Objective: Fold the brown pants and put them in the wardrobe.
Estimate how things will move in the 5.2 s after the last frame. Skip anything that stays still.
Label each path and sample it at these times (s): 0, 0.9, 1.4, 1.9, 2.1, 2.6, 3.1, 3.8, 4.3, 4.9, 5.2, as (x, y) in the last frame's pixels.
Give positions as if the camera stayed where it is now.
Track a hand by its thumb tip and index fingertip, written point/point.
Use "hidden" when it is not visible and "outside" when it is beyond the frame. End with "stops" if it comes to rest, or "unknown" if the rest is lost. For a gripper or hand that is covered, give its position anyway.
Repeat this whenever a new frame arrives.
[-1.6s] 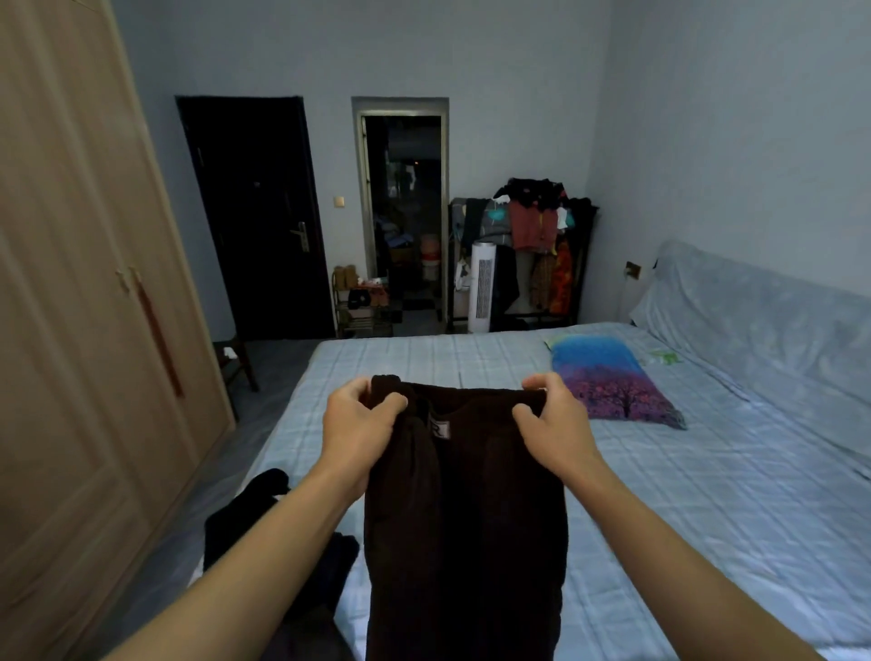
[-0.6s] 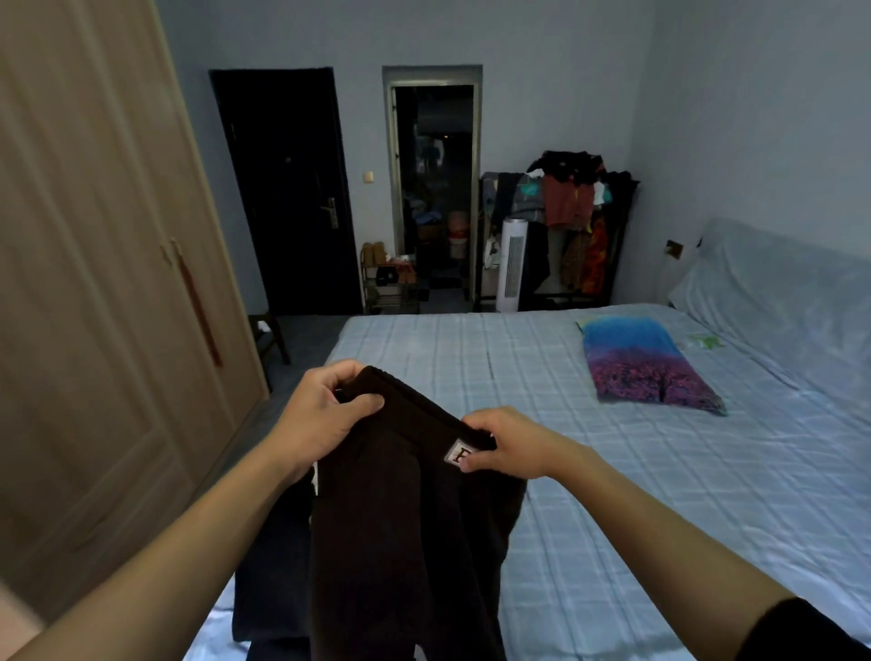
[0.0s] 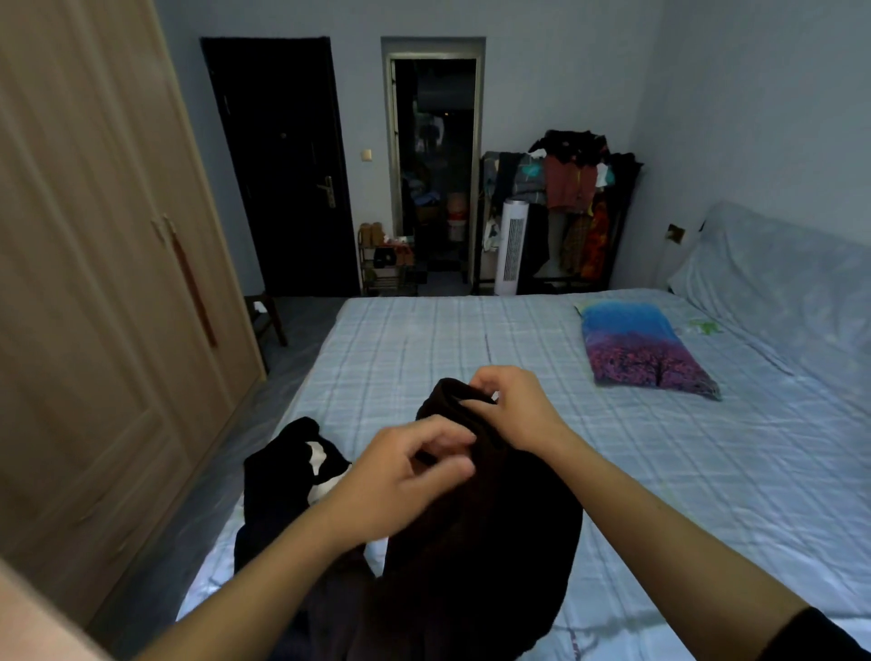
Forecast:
brown pants: (479, 545) (501, 563) (485, 551) (477, 524) (468, 523) (481, 476) (462, 322) (404, 281) (338, 426) (475, 296) (492, 261)
left hand: (472, 469)/(475, 443) (459, 468)/(481, 451) (455, 442)/(457, 434) (438, 407)/(441, 403) (422, 399)/(429, 399) (435, 422)/(424, 335) (460, 198)/(419, 137) (381, 13)/outside (265, 238)/(277, 167) (407, 190)/(412, 154) (447, 180)/(447, 161)
right hand: (458, 402)/(468, 405) (463, 440)/(468, 403) (496, 485)/(495, 440) (517, 475)/(538, 381) (512, 464)/(520, 405) (515, 362)/(522, 334) (555, 132)/(567, 87) (504, 46)/(515, 12) (441, 180)/(454, 146) (540, 164)/(541, 150) (541, 169)/(538, 155)

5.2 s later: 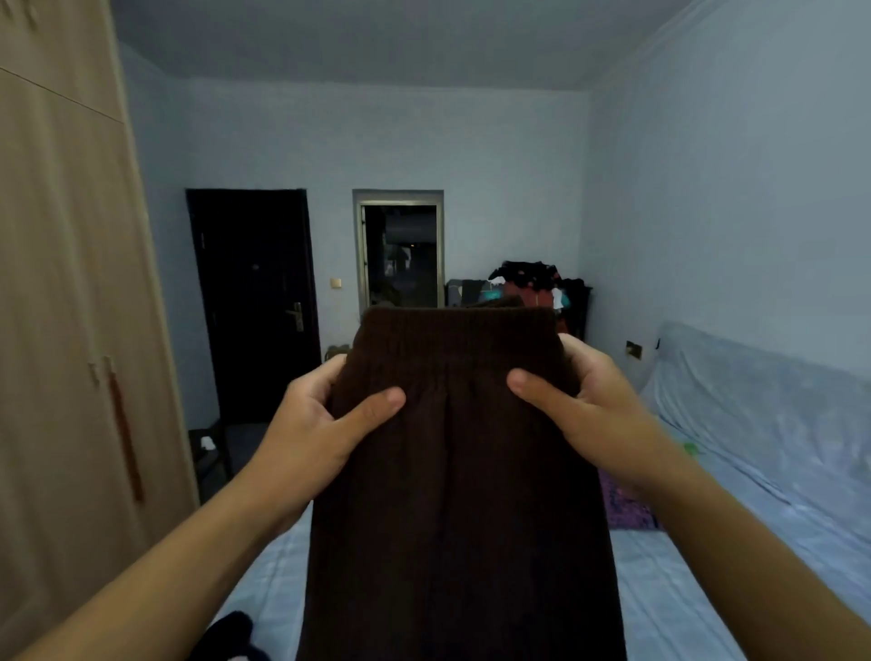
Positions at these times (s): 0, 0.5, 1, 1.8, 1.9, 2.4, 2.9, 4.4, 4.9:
brown pants: (460, 497) (420, 318) (445, 367) outside outside outside outside (451, 638) outside
left hand: (396, 395)/(398, 363) (404, 189)/(391, 171) (414, 307)/(400, 279) outside outside outside (426, 629)/(417, 600) (445, 611)/(439, 590) (443, 621)/(436, 597)
right hand: (513, 377)/(506, 352) (465, 181)/(474, 175) (488, 296)/(494, 276) outside outside outside (495, 612)/(495, 599) (449, 600)/(457, 579) (449, 611)/(457, 585)

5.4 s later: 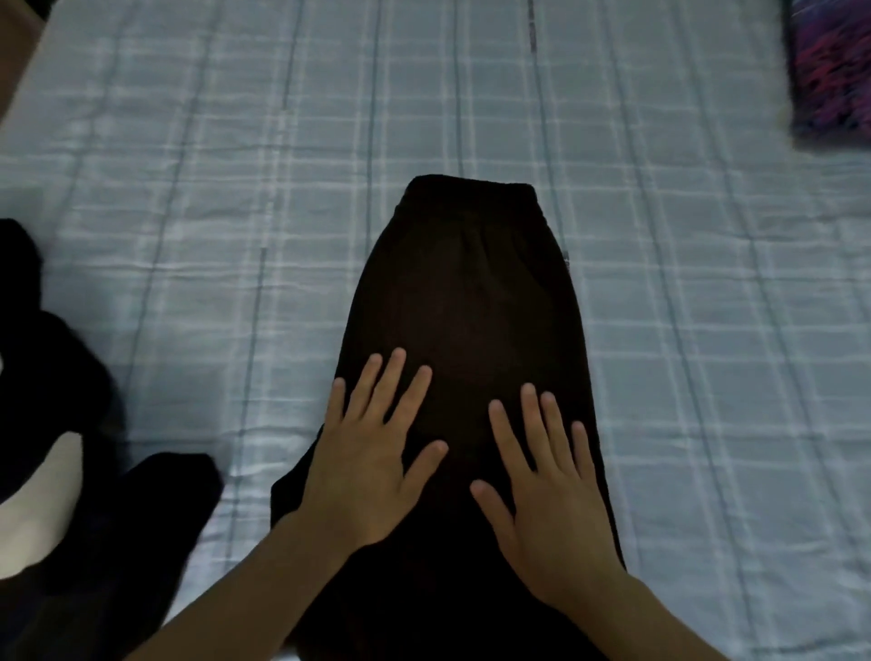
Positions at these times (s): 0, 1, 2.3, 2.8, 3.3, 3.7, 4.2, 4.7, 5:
brown pants: (456, 409) (456, 474) (457, 440) (487, 361) (468, 253) (461, 251) (453, 251) stops
left hand: (440, 439)/(422, 369) (442, 609)/(432, 514) (375, 652)/(406, 558) (381, 398)/(377, 335) (433, 204)/(428, 165) (454, 210)/(443, 170) (454, 216)/(444, 170) (458, 214)/(447, 167) (470, 338)/(429, 247)
right hand: (480, 481)/(502, 408) (483, 604)/(503, 520) (548, 618)/(561, 537) (568, 410)/(583, 353) (543, 179)/(552, 154) (509, 153)/(525, 117) (463, 236)/(473, 184) (468, 232)/(476, 178) (464, 244)/(475, 183)

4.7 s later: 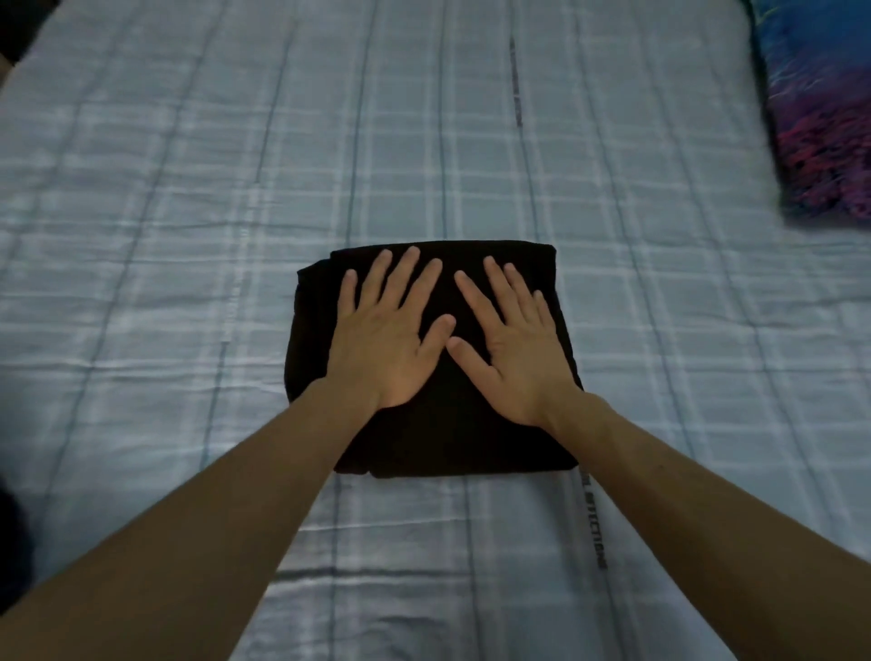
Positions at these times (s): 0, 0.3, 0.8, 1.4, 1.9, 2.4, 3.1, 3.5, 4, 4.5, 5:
brown pants: (435, 361) (433, 365) (435, 363) (439, 338) hidden hidden hidden hidden hidden hidden hidden
left hand: (444, 313)/(432, 258) (459, 468)/(411, 356) (420, 497)/(418, 371) (394, 471)/(403, 373) unknown
right hand: (455, 336)/(464, 273) (451, 350)/(463, 280) (483, 499)/(483, 371) (504, 426)/(483, 325) unknown

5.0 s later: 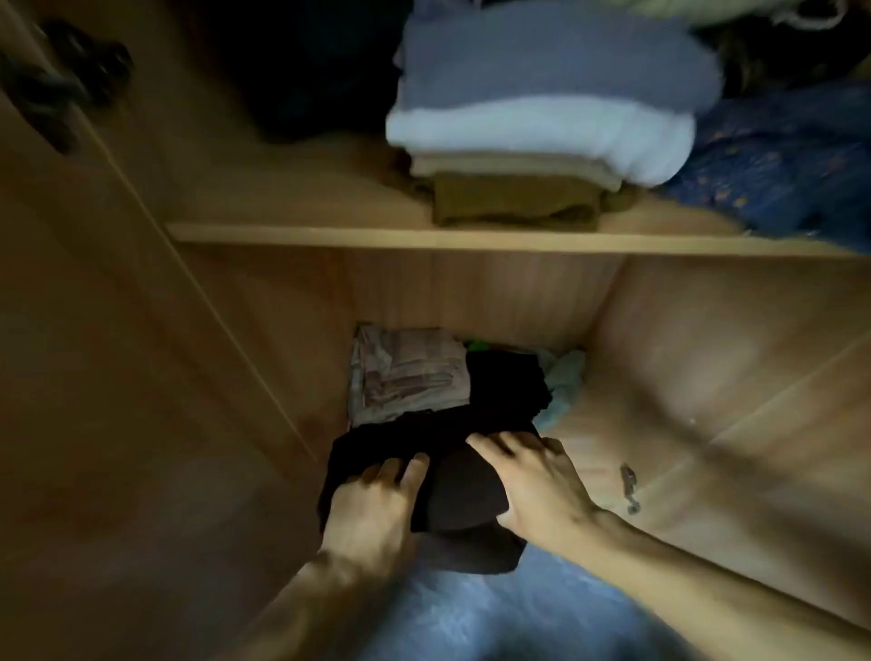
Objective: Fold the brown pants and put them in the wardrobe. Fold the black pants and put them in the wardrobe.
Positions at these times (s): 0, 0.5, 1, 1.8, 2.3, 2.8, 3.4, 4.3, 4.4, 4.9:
brown pants: (435, 477) (428, 435) (426, 423) (426, 427) (446, 431) stops
left hand: (418, 538)/(421, 458) (413, 465)/(416, 424) (416, 462)/(424, 438) (421, 477)/(421, 430) (434, 439)/(431, 404) (473, 407)/(445, 359) unknown
right hand: (505, 505)/(470, 427) (458, 451)/(447, 409) (446, 466)/(443, 430) (440, 475)/(440, 432) (461, 452)/(459, 416) (536, 387)/(529, 326) unknown

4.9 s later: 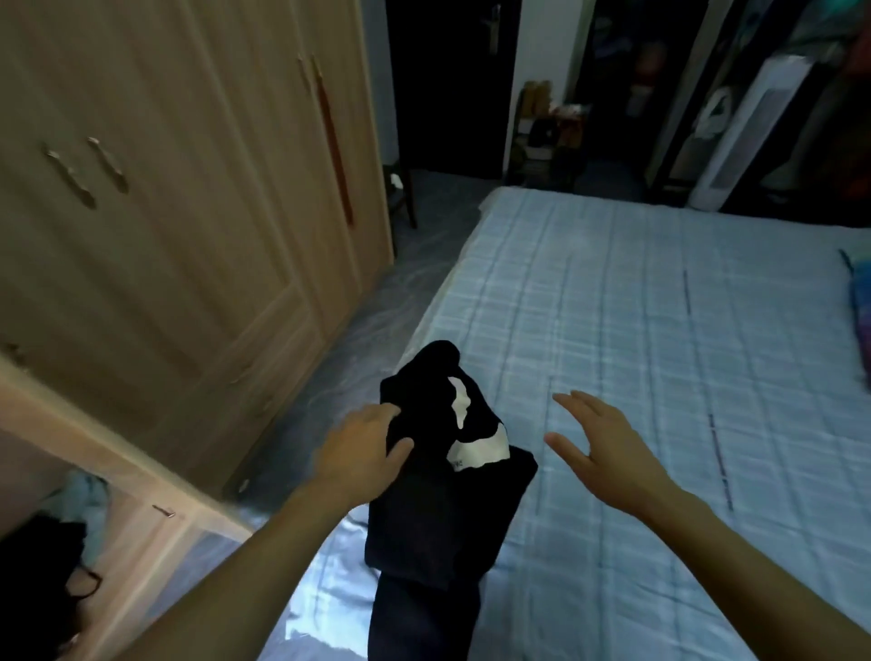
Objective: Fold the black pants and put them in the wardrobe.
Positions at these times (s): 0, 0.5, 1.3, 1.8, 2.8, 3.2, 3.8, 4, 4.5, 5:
black pants with white print: (438, 497) (438, 497) (440, 508) (460, 463) (596, 407) (676, 394) (736, 499) (734, 491) (748, 519) (750, 495)
left hand: (410, 437)/(396, 409) (429, 465)/(428, 437) (424, 480)/(430, 462) (466, 338)/(462, 335) (571, 347)/(594, 329) (757, 282)/(817, 257) outside outside (783, 408)/(783, 312) (786, 445)/(761, 343)
right hand: (549, 435)/(556, 395) (523, 456)/(530, 429) (481, 477)/(485, 453) (526, 389)/(522, 391) (816, 273)/(797, 286) outside outside outside outside outside

